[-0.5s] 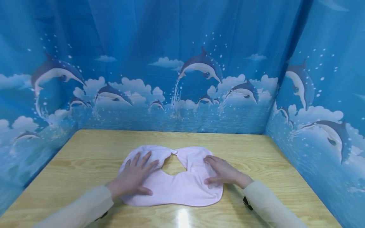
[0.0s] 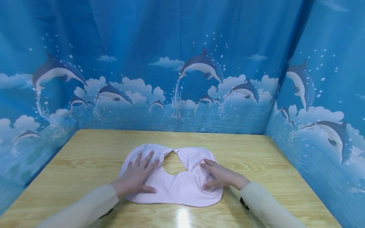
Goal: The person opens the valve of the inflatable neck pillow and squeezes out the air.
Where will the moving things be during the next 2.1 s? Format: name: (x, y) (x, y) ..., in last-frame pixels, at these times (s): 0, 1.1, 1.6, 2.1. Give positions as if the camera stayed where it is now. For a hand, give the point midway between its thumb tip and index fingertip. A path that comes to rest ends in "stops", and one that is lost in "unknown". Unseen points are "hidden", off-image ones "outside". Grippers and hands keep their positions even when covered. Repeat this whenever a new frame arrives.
light pink inflatable neck pillow: (173, 179) (174, 170) stops
left hand: (158, 175) (158, 171) (156, 174) (150, 177)
right hand: (201, 176) (204, 169) (206, 173) (207, 173)

